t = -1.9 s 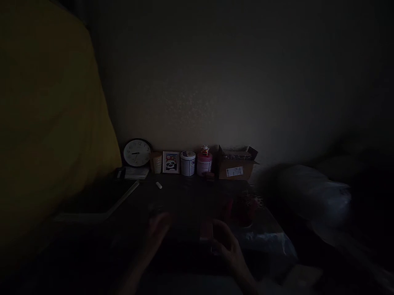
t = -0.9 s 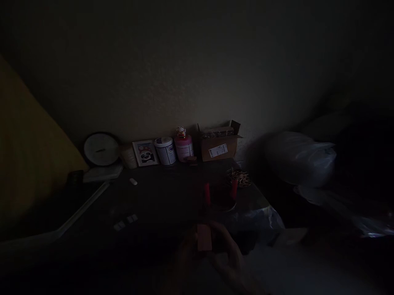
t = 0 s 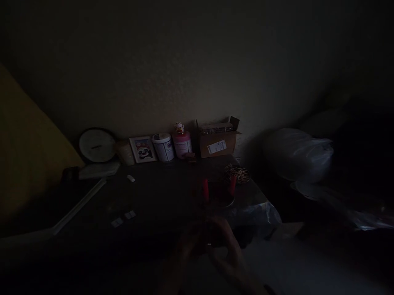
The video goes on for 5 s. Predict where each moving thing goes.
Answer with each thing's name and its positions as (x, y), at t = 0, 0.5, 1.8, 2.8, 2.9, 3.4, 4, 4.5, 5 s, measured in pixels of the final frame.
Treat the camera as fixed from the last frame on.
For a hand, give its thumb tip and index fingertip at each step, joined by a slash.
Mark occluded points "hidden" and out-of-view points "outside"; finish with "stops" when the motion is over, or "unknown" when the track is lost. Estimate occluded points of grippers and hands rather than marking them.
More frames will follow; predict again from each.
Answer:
left hand: (198, 230)/(204, 228) (195, 227)/(202, 228) (197, 230)/(200, 227) (195, 227)/(204, 225) (193, 228)/(202, 226) (201, 229)/(199, 224) (188, 225)/(195, 222) (192, 225)/(201, 221) (202, 227)/(209, 224)
right hand: (210, 245)/(209, 221) (208, 249)/(209, 222) (207, 247)/(204, 224) (208, 241)/(209, 218) (208, 241)/(209, 218) (208, 245)/(205, 222) (209, 237)/(208, 219) (209, 238)/(210, 220) (218, 227)/(213, 222)

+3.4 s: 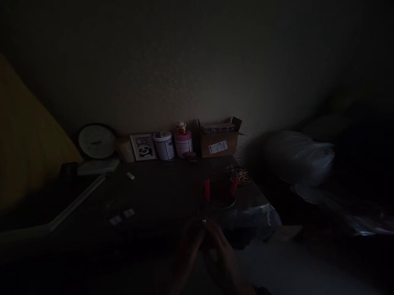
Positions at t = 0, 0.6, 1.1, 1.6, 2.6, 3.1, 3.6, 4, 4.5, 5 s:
small pink cardboard box: (204, 230) (206, 232) (207, 231) (205, 238) (207, 246) (206, 244) (209, 241) (207, 241) (207, 241) (203, 233)
left hand: (201, 230)/(200, 224) (188, 226)/(196, 222) (192, 225)/(201, 221) (203, 227)/(210, 225) (200, 234)/(205, 226) (201, 230)/(208, 224) (202, 232)/(211, 225) (199, 231)/(206, 223) (204, 232)/(210, 226) (192, 229)/(200, 218)
right hand: (208, 246)/(206, 223) (210, 239)/(209, 220) (209, 240)/(211, 220) (219, 229)/(213, 223) (217, 239)/(208, 229) (218, 230)/(211, 227) (219, 228)/(214, 229) (224, 228)/(220, 228) (220, 231)/(217, 227) (227, 221)/(226, 222)

